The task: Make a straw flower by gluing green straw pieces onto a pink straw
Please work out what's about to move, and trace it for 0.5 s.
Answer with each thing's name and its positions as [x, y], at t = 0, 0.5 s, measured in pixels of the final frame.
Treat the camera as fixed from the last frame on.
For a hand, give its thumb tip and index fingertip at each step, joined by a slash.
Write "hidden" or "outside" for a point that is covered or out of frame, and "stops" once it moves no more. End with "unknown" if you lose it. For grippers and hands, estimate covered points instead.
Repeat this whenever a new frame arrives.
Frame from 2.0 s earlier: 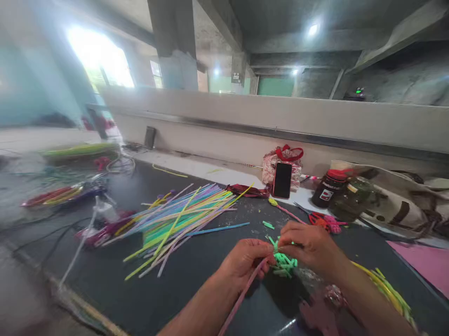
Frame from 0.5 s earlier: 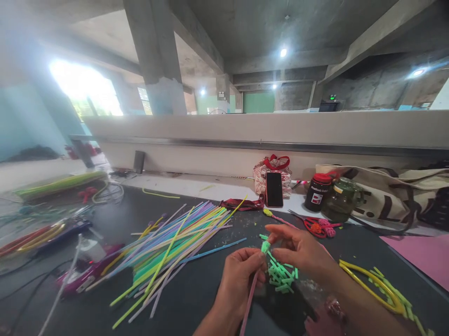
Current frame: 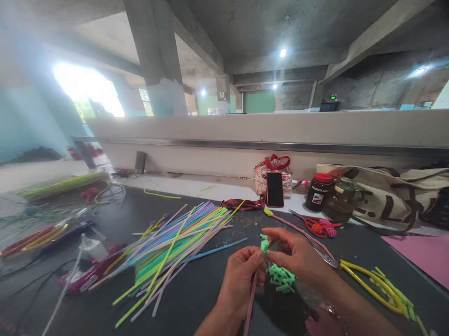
right hand: [269, 256]/[262, 234] [273, 240]/[265, 231]

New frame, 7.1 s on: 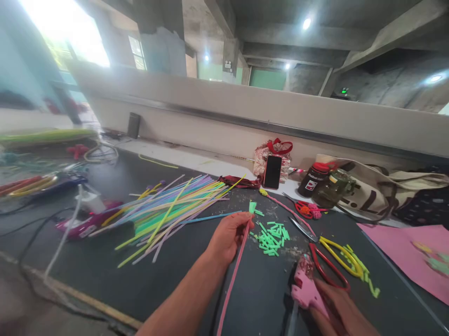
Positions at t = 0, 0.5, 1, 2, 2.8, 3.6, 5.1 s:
pink straw with green flower tip: [235, 268] [236, 272] [239, 265] [243, 252] [247, 261] [246, 261] [247, 257]
short green straw piece: hidden hidden hidden [280, 214] [266, 218] [265, 219] [261, 218]
left hand: [252, 216]/[253, 219] [252, 217]/[254, 219] [254, 218]/[255, 221] [256, 221]/[258, 225] [262, 227]/[262, 234] stops

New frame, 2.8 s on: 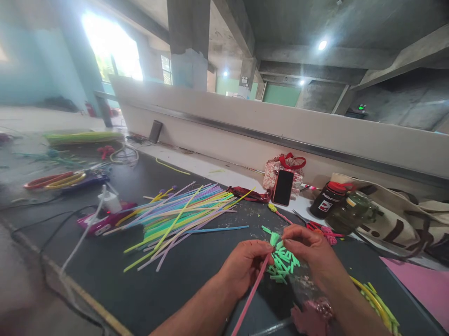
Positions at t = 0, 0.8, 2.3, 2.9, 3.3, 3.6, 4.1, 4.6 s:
pink straw with green flower tip: [255, 287] [254, 286] [254, 281] [257, 276] [253, 275] [253, 273] [259, 278] [258, 277]
left hand: [272, 250]/[272, 257] [272, 248]/[272, 255] [272, 250]/[268, 256] [273, 249]/[268, 253] [275, 250]/[270, 254] [272, 244]/[269, 252] [278, 254]/[278, 264] [276, 256]/[275, 263]
right hand: [284, 243]/[285, 242] [280, 242]/[280, 244] [276, 241]/[277, 244] [274, 246]/[271, 240] [273, 251]/[270, 241] [275, 244]/[269, 241] [280, 252]/[268, 240] [289, 239]/[287, 241]

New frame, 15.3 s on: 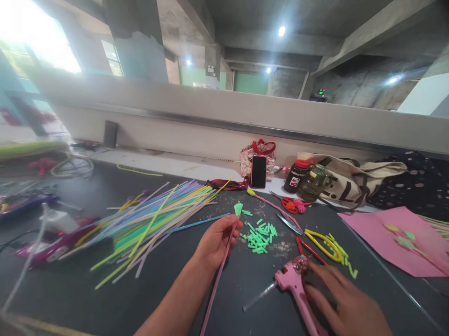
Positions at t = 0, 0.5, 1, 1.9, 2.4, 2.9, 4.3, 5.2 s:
pink straw with green flower tip: [220, 269] [223, 273] [226, 267] [231, 266] [233, 262] [234, 264] [235, 259] [231, 252]
left hand: [238, 219]/[237, 219] [244, 223]/[243, 224] [244, 223]/[243, 226] [251, 230]/[250, 232] [252, 230]/[250, 233] [252, 231]/[252, 234] [254, 229]/[249, 232] [245, 224]/[242, 230]
right hand: [312, 288]/[305, 266] [281, 231]/[275, 235] [277, 229]/[276, 234] [266, 222]/[265, 225] [263, 221]/[265, 225] [260, 224]/[261, 228] [256, 220]/[256, 224] [260, 222]/[255, 216]

